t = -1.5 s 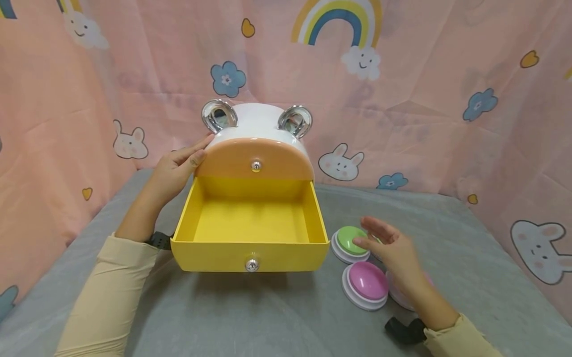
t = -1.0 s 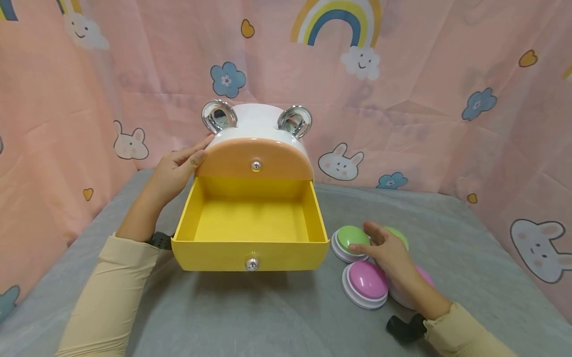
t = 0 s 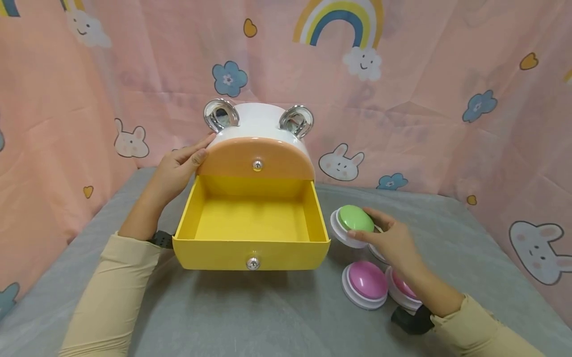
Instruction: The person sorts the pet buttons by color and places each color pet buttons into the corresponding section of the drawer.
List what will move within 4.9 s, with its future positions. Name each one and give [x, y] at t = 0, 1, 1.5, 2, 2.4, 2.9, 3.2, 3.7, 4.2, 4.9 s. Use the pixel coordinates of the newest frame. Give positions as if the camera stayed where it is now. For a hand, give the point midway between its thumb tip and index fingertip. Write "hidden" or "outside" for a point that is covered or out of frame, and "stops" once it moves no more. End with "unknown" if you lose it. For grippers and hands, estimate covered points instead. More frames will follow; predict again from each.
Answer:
green pet button: [352, 225] [313, 191] [280, 187] [247, 196] [228, 203] [226, 214] [224, 220] [219, 225] stops
right hand: [362, 217] [322, 181] [292, 178] [257, 186] [236, 193] [235, 203] [232, 213] [234, 217] [237, 214] [343, 215]

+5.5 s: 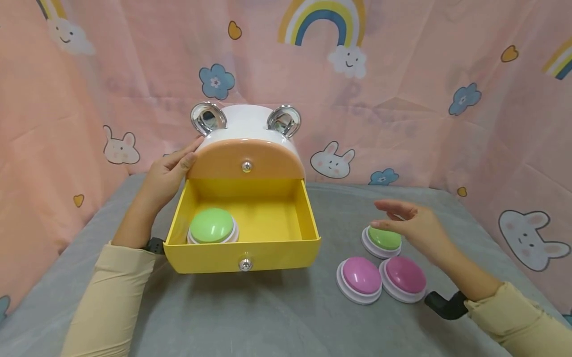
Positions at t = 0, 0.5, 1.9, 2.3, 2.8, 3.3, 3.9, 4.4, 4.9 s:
green pet button: [382, 240] [382, 240] [373, 216] [353, 203] [320, 188] [294, 192] [276, 202] [270, 208] [266, 215]
right hand: [381, 212] [393, 224] [385, 213] [366, 198] [335, 184] [309, 187] [289, 195] [283, 202] [274, 213]

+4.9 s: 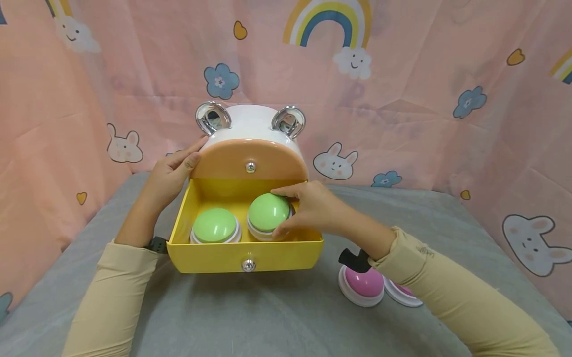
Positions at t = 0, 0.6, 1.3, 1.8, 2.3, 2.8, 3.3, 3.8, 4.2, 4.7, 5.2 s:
yellow drawer: [247, 230] [247, 230] [247, 230] [247, 230] [247, 230] [247, 230] [247, 229] [246, 227] [246, 224] [246, 215] [249, 210]
right hand: [278, 214] [276, 220] [280, 224] [297, 216] [277, 287] [255, 286] [251, 273] [249, 262] [251, 256] [249, 239] [253, 228]

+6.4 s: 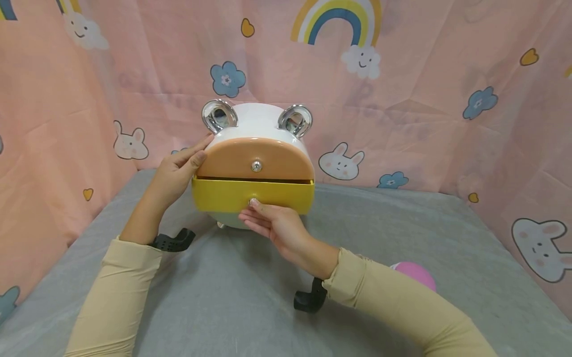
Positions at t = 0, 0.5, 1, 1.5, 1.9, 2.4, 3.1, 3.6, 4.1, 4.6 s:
right hand: [257, 203] [258, 198] [257, 199] [258, 202] [259, 211] [261, 221] [259, 220] [259, 220] [259, 220] [260, 226]

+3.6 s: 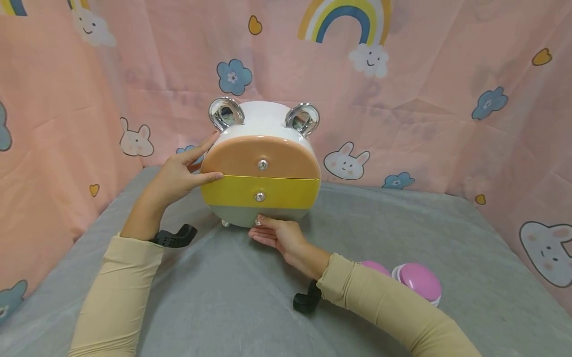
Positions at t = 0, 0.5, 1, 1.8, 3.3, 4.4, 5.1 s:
pink pet button: [374, 267] [374, 267] [374, 267] [374, 267] [374, 267] [374, 267] [376, 285]
pale gray-green drawer: [257, 217] [258, 217] [259, 220] [259, 234] [259, 250] stops
right hand: [264, 219] [264, 219] [264, 225] [264, 250] [263, 286] [374, 277] [383, 278]

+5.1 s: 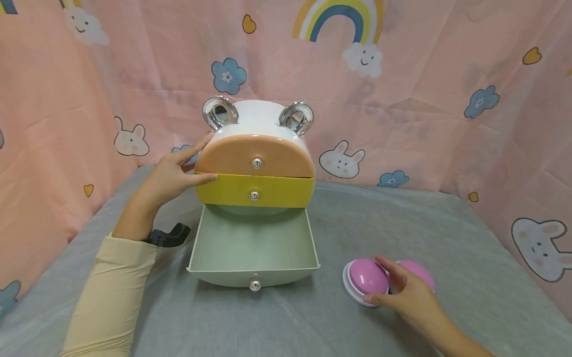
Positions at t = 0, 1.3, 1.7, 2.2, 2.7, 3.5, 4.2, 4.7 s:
pink pet button: [366, 281] [360, 258] [342, 236] [301, 232] [273, 233] [253, 243] [248, 250] [247, 253]
right hand: [377, 275] [370, 251] [354, 227] [312, 225] [285, 226] [264, 236] [256, 245] [256, 249]

